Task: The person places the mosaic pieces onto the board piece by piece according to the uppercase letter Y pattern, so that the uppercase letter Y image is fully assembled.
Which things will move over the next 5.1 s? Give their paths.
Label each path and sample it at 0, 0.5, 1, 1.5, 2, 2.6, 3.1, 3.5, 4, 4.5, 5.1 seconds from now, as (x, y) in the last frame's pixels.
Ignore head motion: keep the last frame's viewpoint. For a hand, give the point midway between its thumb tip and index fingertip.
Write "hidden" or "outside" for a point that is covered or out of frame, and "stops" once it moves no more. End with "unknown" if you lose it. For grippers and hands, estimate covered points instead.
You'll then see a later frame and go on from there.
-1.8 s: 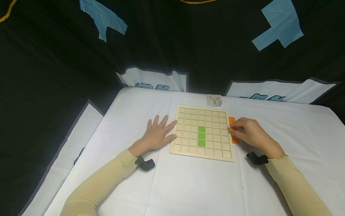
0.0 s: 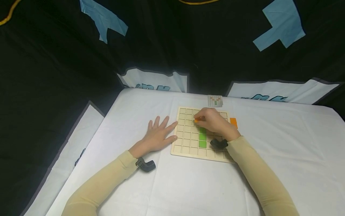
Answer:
right hand: (191, 121) (189, 122) (189, 122) (190, 123) (190, 124) (191, 122) (196, 121) (205, 123) (218, 128) (228, 133) (231, 136)

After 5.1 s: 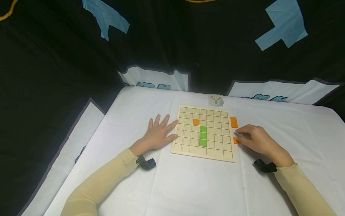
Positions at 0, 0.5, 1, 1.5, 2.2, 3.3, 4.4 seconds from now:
orange square mosaic tile: (237, 140) (236, 140) (237, 140) (237, 139) (237, 139) (234, 133) (207, 118)
right hand: (232, 135) (230, 138) (230, 140) (229, 139) (229, 139) (227, 134) (202, 121)

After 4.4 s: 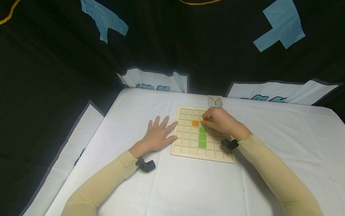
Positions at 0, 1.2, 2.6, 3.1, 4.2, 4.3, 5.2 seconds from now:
orange square mosaic tile: (206, 119) (188, 116) stops
right hand: (201, 122) (183, 117) (183, 118) (183, 118) (204, 113) (212, 114) (229, 121)

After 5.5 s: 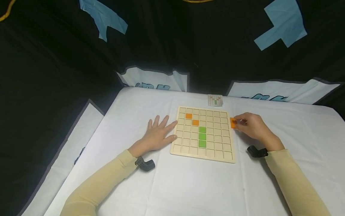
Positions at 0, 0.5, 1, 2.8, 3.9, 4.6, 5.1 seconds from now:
orange square mosaic tile: (234, 125) (234, 125) (234, 125) (234, 128) (231, 125) (219, 124) (212, 124)
right hand: (230, 122) (230, 123) (229, 124) (228, 127) (225, 127) (212, 124) (206, 124)

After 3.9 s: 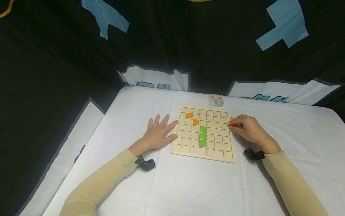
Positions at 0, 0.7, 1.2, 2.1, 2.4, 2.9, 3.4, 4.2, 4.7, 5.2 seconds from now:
orange square mosaic tile: (231, 125) (220, 124) (212, 123) stops
right hand: (225, 127) (213, 123) (206, 123) (204, 123) (203, 123) (204, 123) (204, 122) (206, 122) (215, 116) (225, 113)

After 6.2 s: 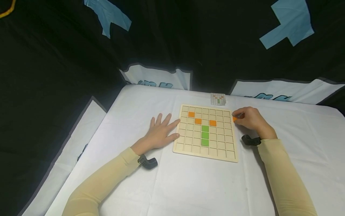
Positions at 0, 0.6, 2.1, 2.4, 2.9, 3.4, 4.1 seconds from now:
orange square mosaic tile: (236, 119) (236, 119) (233, 116) (229, 116) (225, 116) (220, 116) (219, 117)
right hand: (229, 118) (229, 118) (226, 116) (221, 116) (218, 115) (214, 116) (213, 117)

